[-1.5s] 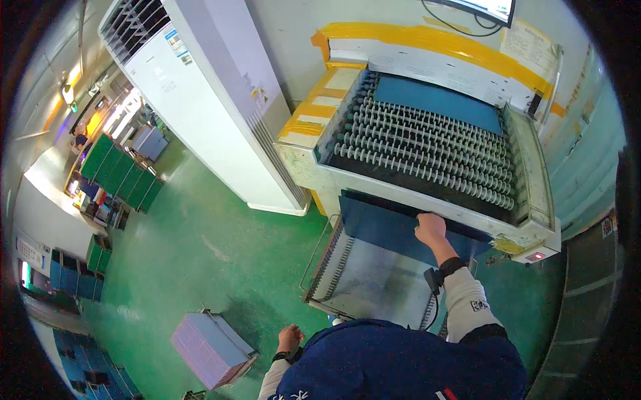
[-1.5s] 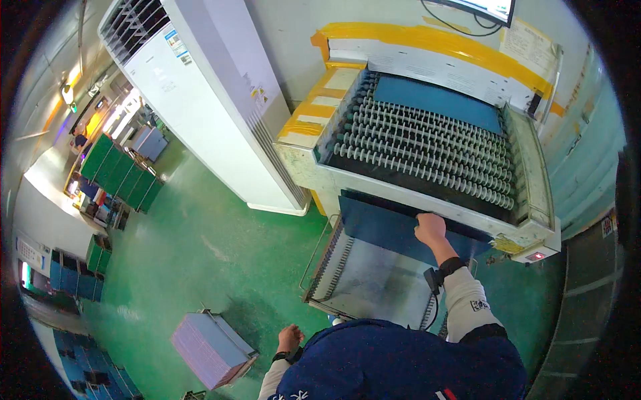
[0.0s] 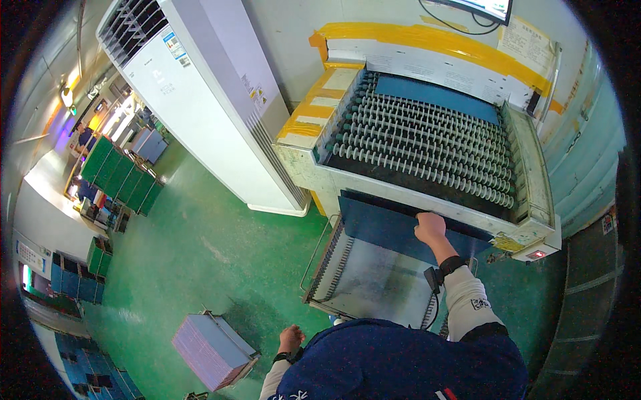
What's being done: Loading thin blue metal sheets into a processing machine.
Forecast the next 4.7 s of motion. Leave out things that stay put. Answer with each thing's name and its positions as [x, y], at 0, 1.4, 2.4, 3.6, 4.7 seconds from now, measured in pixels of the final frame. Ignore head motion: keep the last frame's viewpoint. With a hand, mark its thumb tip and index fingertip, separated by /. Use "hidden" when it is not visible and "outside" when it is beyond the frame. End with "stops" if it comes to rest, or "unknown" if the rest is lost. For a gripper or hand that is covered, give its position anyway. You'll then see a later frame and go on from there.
thin blue metal sheet: [406, 232] [406, 232] [419, 167] [440, 123] [440, 123]
thin blue metal sheet: hidden hidden [394, 229] [394, 229] [410, 231]
right hand: [419, 227]/[420, 220] [418, 228]/[420, 220] [487, 195]/[489, 185] [441, 163]/[432, 167] [414, 220]/[416, 211]

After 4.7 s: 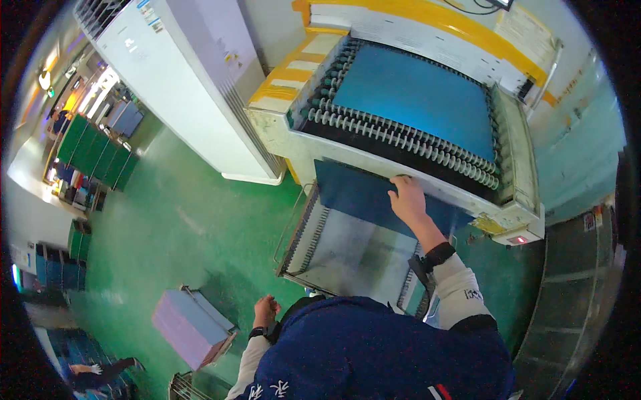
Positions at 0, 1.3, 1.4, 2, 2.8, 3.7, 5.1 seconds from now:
thin blue metal sheet: [386, 203] [382, 204] [384, 205] [382, 204] [382, 204] [381, 198] [405, 148]
left hand: [270, 297]/[273, 300] [264, 292]/[263, 296] [265, 291]/[264, 295] [266, 289]/[266, 294] [269, 289]/[268, 293] [268, 306]/[269, 308] [268, 283]/[269, 286]
right hand: [391, 192]/[393, 183] [393, 197]/[394, 194] [394, 198]/[395, 195] [395, 197]/[394, 194] [395, 196]/[394, 193] [397, 199]/[402, 189] [413, 206]/[412, 204]

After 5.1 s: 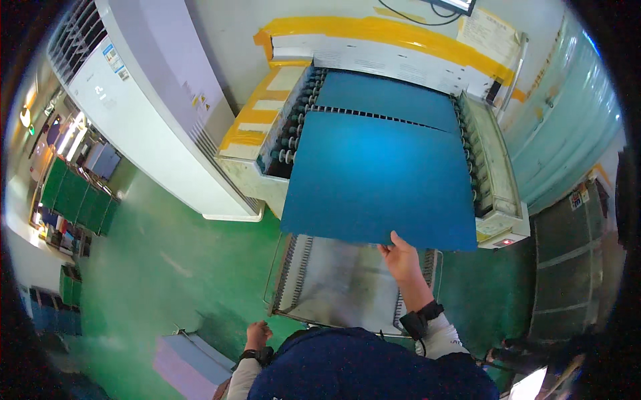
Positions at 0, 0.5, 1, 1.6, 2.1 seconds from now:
thin blue metal sheet: [381, 178] [382, 171] [381, 168] [383, 166] [386, 164]
right hand: [395, 234]/[394, 232] [388, 227]/[383, 231] [383, 220]/[378, 223] [381, 214]/[376, 218] [384, 205]/[380, 209]

